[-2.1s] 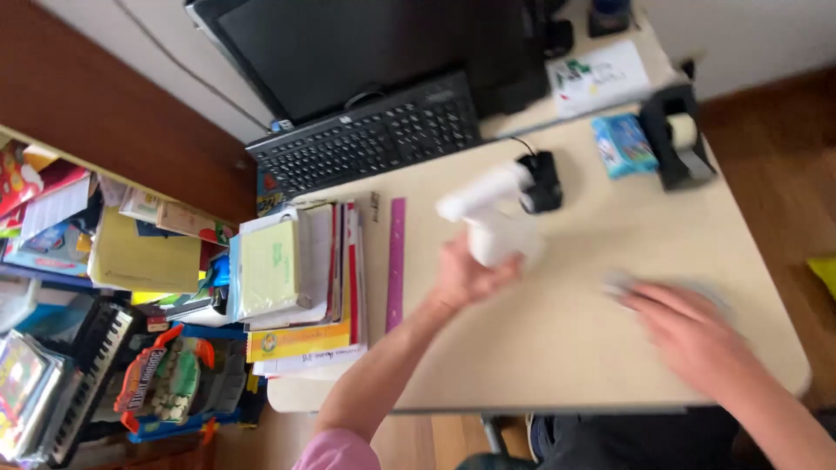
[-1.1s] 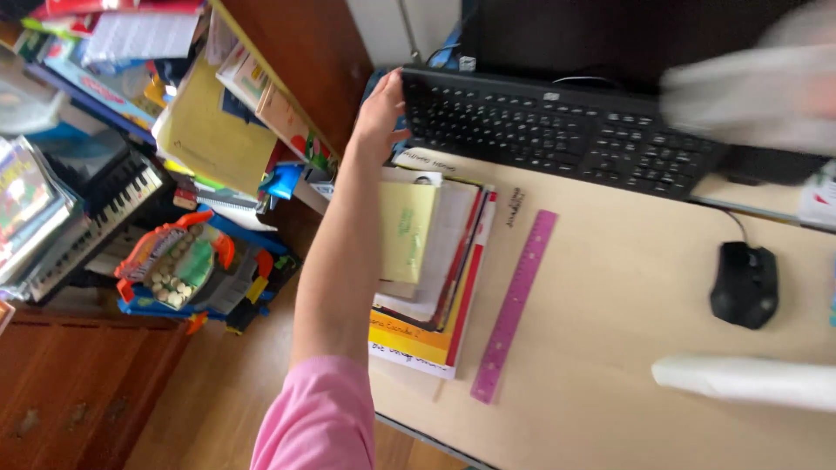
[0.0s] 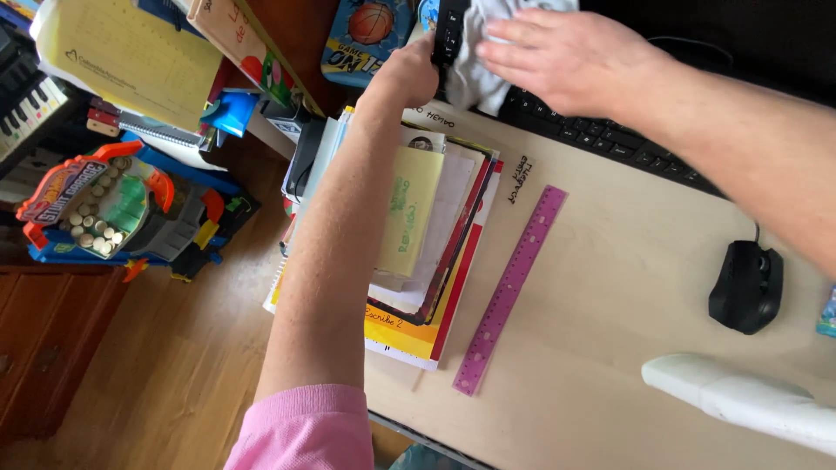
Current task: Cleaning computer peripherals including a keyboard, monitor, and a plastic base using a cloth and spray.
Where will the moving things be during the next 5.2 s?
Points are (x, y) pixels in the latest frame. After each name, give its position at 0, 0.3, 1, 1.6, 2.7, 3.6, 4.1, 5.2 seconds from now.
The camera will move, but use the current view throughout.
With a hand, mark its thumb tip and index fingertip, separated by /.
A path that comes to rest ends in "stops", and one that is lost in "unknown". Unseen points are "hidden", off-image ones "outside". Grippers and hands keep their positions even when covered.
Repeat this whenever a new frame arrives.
white cleaning cloth: (490, 50) (610, 87) (604, 111) (520, 107) outside (738, 119) (502, 26) (766, 162)
black keyboard: (594, 117) (595, 99) (629, 101) (639, 91) (599, 93) (603, 97) (613, 104) (596, 97)
left hand: (417, 69)/(438, 37) (429, 71)/(437, 50) (426, 67)/(435, 37) (428, 72)/(441, 52) (432, 68)/(438, 63) stops
right hand: (535, 79)/(486, 60) (650, 120)/(606, 107) (602, 127)/(595, 138) (542, 130)/(548, 129) outside (727, 127)/(739, 123) (475, 54)/(472, 43) (771, 210)/(779, 177)

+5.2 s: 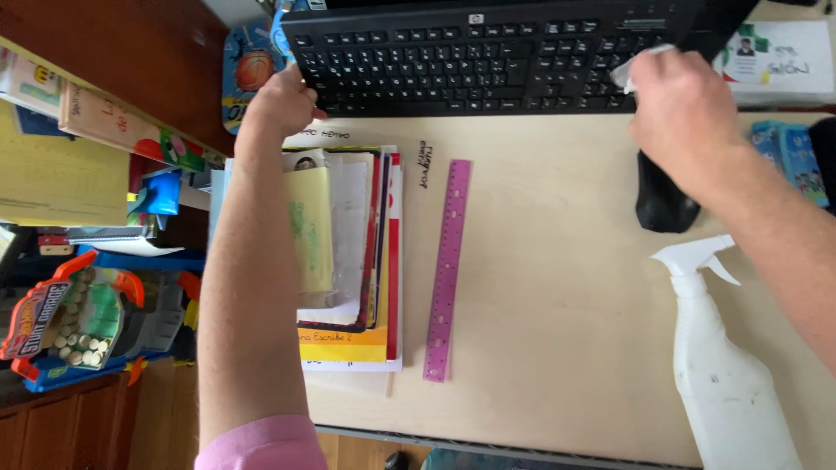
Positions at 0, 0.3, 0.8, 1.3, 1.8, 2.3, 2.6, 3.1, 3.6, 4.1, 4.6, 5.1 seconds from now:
white cleaning cloth: (634, 69) (703, 90) (553, 90) (556, 109) (547, 111) (544, 110) (538, 112) (531, 112) (552, 156) (552, 155) (532, 147) (542, 155)
right hand: (658, 111)/(650, 79) (715, 71)/(710, 38) (557, 105)/(552, 100) (563, 123)/(559, 110) (551, 114)/(550, 105) (551, 114)/(541, 94) (545, 116)/(535, 96) (541, 123)/(529, 102) (552, 116)/(552, 129) (546, 121)/(536, 123) (538, 111)/(547, 122) (560, 112)/(554, 105)

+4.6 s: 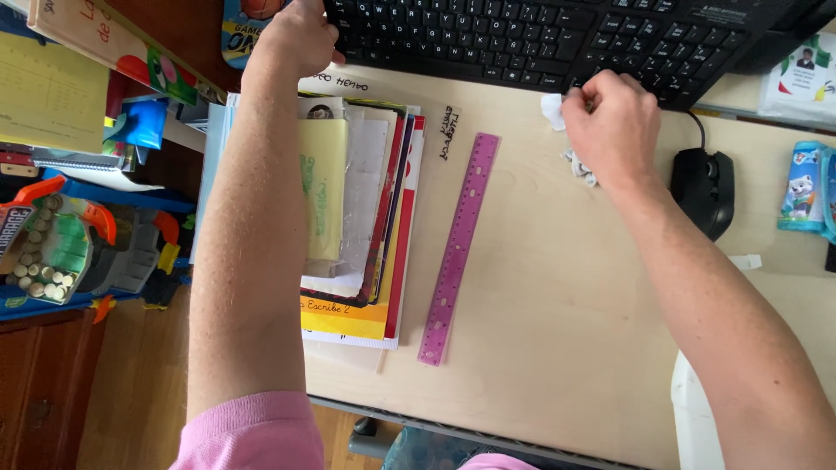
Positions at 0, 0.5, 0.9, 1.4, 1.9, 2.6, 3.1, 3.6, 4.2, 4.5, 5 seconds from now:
white cleaning cloth: (564, 133) (576, 143) (559, 138) (555, 128) (547, 123) (549, 120) (547, 121) (554, 130) (559, 131) (552, 141) (566, 156)
right hand: (578, 93)/(586, 108) (605, 99)/(601, 90) (565, 101)/(572, 103) (573, 91)/(576, 100) (569, 87)/(575, 103) (580, 79)/(585, 99) (576, 85)/(574, 86) (570, 82)/(577, 98) (576, 78)/(584, 112) (568, 87)/(571, 112) (591, 114)/(588, 108)

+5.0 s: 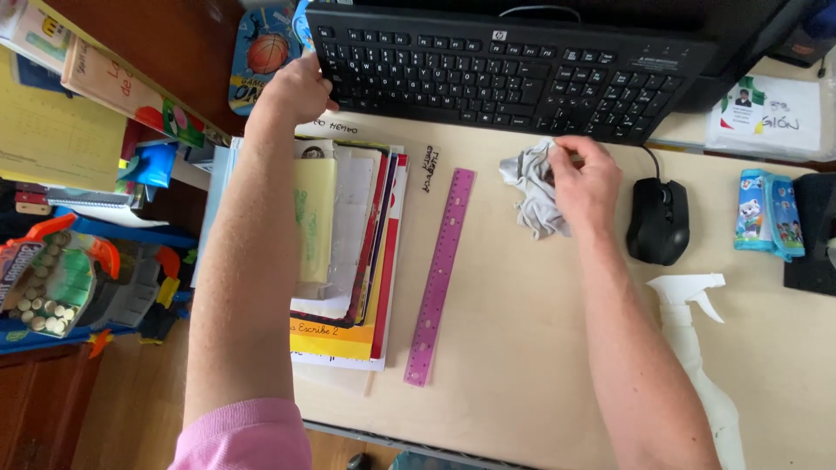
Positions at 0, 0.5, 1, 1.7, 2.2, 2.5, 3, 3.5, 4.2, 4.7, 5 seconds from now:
white cleaning cloth: (537, 187) (535, 179) (524, 170) (520, 175) (524, 173) (526, 170) (525, 156) (531, 151) (513, 168) (643, 87) (558, 42)
right hand: (556, 150)/(553, 144) (561, 136)/(560, 134) (559, 123)/(546, 114) (538, 126)/(532, 121) (540, 119)/(549, 128) (539, 117)/(550, 132) (549, 96)/(569, 111) (581, 96)/(588, 106) (521, 150)/(539, 141) (688, 59)/(676, 47) (583, 28)/(560, 25)

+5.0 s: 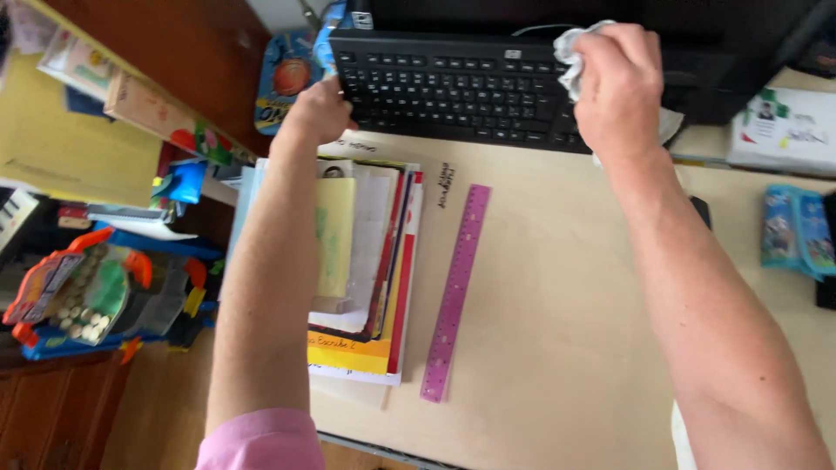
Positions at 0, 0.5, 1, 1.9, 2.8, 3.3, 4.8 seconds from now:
white cleaning cloth: (572, 63) (332, 39) (511, 91) outside (418, 73) (439, 57) outside
black keyboard: (507, 95) (517, 97) (511, 97) (544, 132) (509, 136) (524, 138) (532, 135)
left hand: (344, 106)/(346, 93) (340, 102)/(344, 102) (343, 103)/(349, 99) (360, 140)/(382, 103) (361, 144)/(387, 123) (359, 147)/(387, 123) (365, 134)/(384, 113)
right hand: (597, 49)/(574, 46) (354, 45)/(332, 23) (557, 58)/(548, 43) outside (392, 57)/(366, 53) (458, 71)/(425, 84) outside

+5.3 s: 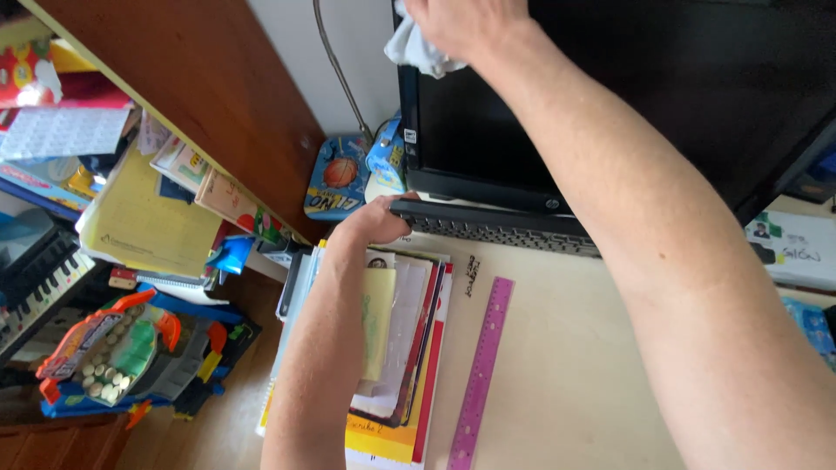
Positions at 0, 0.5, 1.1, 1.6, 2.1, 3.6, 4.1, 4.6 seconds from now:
white cleaning cloth: (423, 55) (420, 74) (796, 72) (498, 0) (755, 81) (621, 111) (663, 102) (690, 108)
left hand: (410, 225)/(426, 211) (404, 224)/(420, 213) (408, 228)/(422, 211) (410, 229)/(422, 214) (408, 229)/(406, 221) (406, 231)/(421, 204) stops

